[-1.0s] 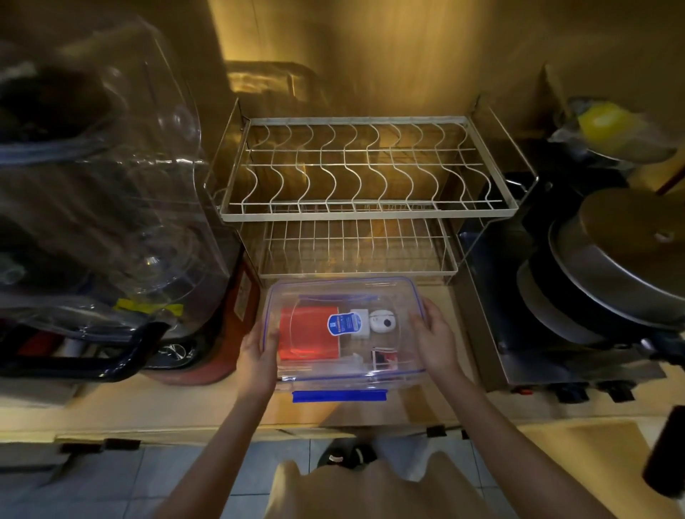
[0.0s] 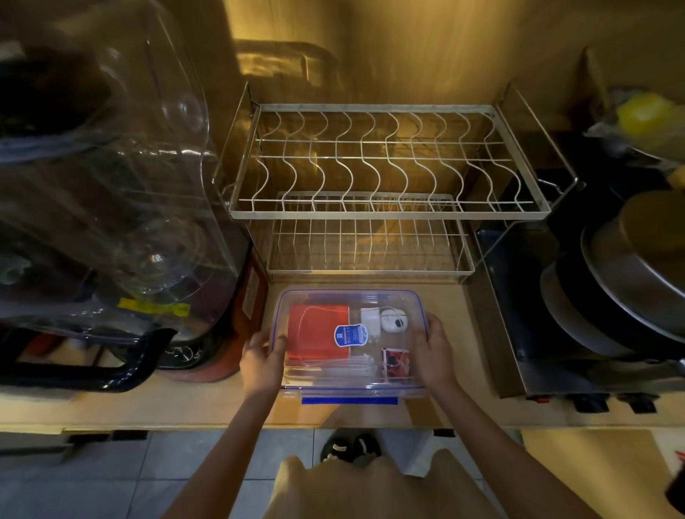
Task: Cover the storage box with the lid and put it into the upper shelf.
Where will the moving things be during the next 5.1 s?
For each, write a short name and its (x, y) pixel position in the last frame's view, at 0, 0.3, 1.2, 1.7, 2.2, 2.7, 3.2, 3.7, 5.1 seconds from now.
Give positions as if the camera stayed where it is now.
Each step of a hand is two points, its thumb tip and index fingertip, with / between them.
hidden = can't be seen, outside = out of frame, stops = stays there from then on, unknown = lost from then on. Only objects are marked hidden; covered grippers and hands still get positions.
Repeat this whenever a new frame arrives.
clear plastic lid with blue clips: (351, 339) (353, 340) (368, 340) (367, 341) (367, 339) (367, 341) (367, 341) (366, 341) (385, 150)
clear plastic storage box with small items inside: (349, 345) (349, 345) (366, 346) (366, 346) (365, 345) (365, 345) (365, 345) (365, 347) (384, 204)
left hand: (280, 338)/(271, 334) (285, 320)/(277, 324) (300, 320)/(286, 314) (299, 321)/(285, 312) (304, 314)/(290, 313) (302, 318)/(285, 312) (303, 320)/(287, 313) (303, 331)/(293, 332) (250, 138)/(268, 149)
right hand: (418, 321)/(412, 313) (404, 310)/(410, 279) (348, 301)/(364, 295) (349, 296)/(365, 288) (360, 415)/(372, 365) (360, 417)/(361, 353) (371, 408)/(371, 392) (428, 345)/(447, 319) (520, 125)/(512, 129)

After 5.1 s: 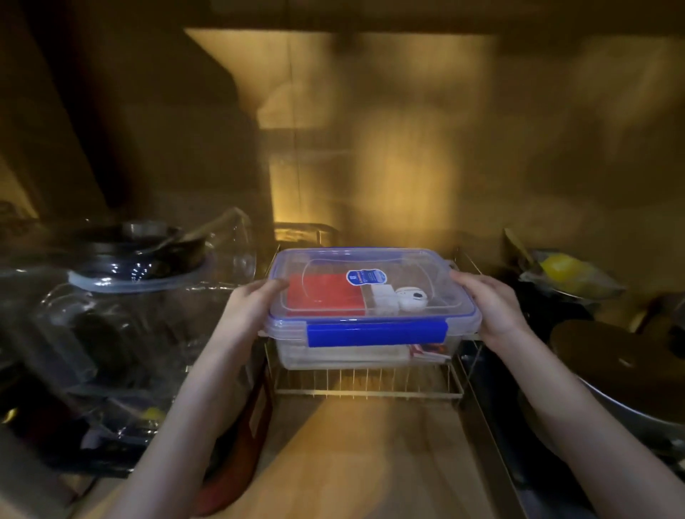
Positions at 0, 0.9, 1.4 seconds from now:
clear plastic lid with blue clips: (367, 288) (347, 250) (344, 245)
clear plastic storage box with small items inside: (367, 321) (347, 274) (344, 267)
left hand: (286, 280)/(294, 286) (304, 251)/(298, 248) (324, 243)/(314, 242)
right hand: (449, 274)/(450, 276) (409, 244)/(417, 246) (405, 238)/(410, 243)

